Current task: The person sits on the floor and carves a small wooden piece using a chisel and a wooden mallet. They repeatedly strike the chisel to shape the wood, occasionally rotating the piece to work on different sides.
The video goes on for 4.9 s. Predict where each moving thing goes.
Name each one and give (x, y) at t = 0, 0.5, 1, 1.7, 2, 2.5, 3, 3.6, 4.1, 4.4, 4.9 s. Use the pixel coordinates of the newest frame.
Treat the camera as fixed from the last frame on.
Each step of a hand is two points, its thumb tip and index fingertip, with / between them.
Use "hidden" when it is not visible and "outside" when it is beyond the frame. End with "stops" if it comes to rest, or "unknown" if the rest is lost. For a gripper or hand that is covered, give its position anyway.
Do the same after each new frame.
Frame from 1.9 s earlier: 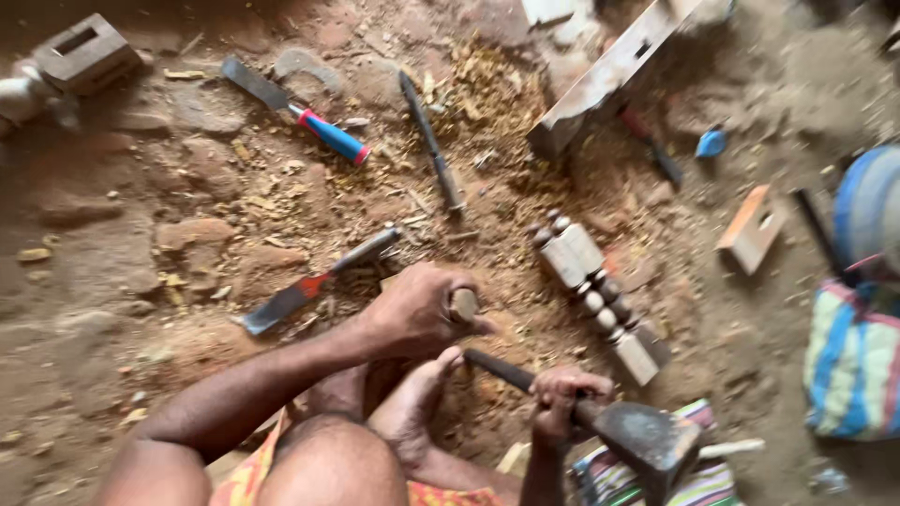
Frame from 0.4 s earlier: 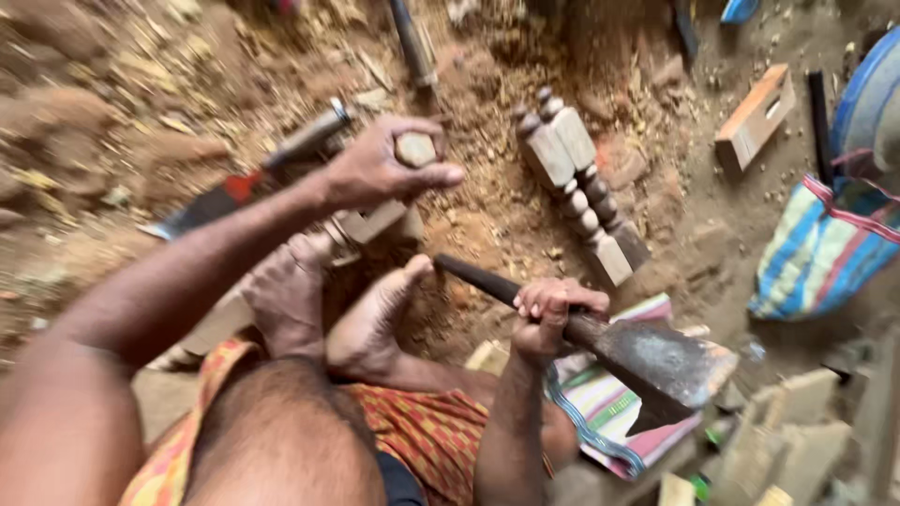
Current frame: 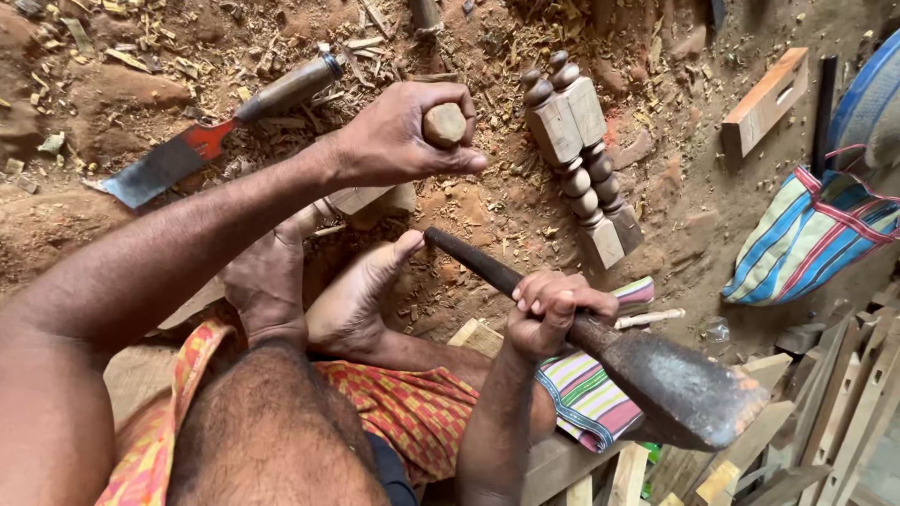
wooden-handled chisel: (444, 125) (438, 188) (430, 194) (482, 116) (451, 114) (439, 136) (425, 166) (409, 201) (472, 112) (440, 136) (443, 154)
iron-headed adze with dark wooden handle: (626, 354) (631, 349) (674, 309) (615, 326) (614, 359) (601, 385) (478, 224) (511, 199) (591, 330) (605, 380) (624, 385)
left hand: (482, 169)/(454, 144) (468, 215)/(442, 198) (441, 229)/(421, 213) (480, 121)/(480, 122) (480, 154)/(456, 143) (476, 176)/(446, 166) (443, 202)/(448, 184) (441, 214)/(428, 207) (464, 125)/(457, 149) (472, 171)/(429, 171) (476, 181)/(442, 177)
right hand: (566, 304)/(575, 298) (574, 293)/(586, 284) (550, 274)/(553, 270) (556, 275)/(578, 282) (564, 300)/(582, 306) (549, 334)/(565, 321) (456, 277)/(468, 257) (462, 254)/(479, 261) (530, 272)/(559, 281) (546, 315)/(570, 320) (574, 322)/(583, 320)

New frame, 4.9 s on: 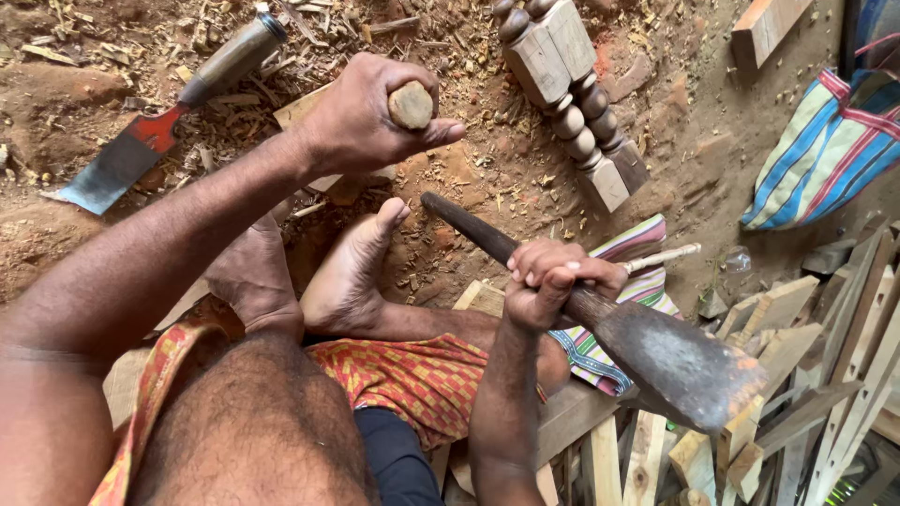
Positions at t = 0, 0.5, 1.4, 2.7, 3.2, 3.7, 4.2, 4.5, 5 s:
wooden-handled chisel: (411, 107) (401, 153) (438, 100) (387, 146) (405, 140) (392, 130) (418, 74) (398, 102) (435, 94)
iron-headed adze with dark wooden handle: (626, 332) (509, 188) (604, 275) (608, 281) outside (542, 268) (573, 297) (608, 325) (621, 338)
left hand: (451, 132)/(415, 133) (444, 178)/(426, 153) (468, 101)/(444, 103) (412, 166)/(403, 153) (417, 164)/(415, 153) (419, 132)/(403, 140) (461, 101)/(461, 90) (442, 112)/(410, 139) (472, 131)/(440, 114)
right hand: (568, 272)/(579, 268) (457, 233)/(476, 208) (521, 217)/(553, 225) (492, 227)/(504, 211) (758, 261)/(788, 217) (468, 217)/(490, 215) (504, 248)/(530, 249) (547, 275)/(568, 274) (552, 282)/(576, 280)

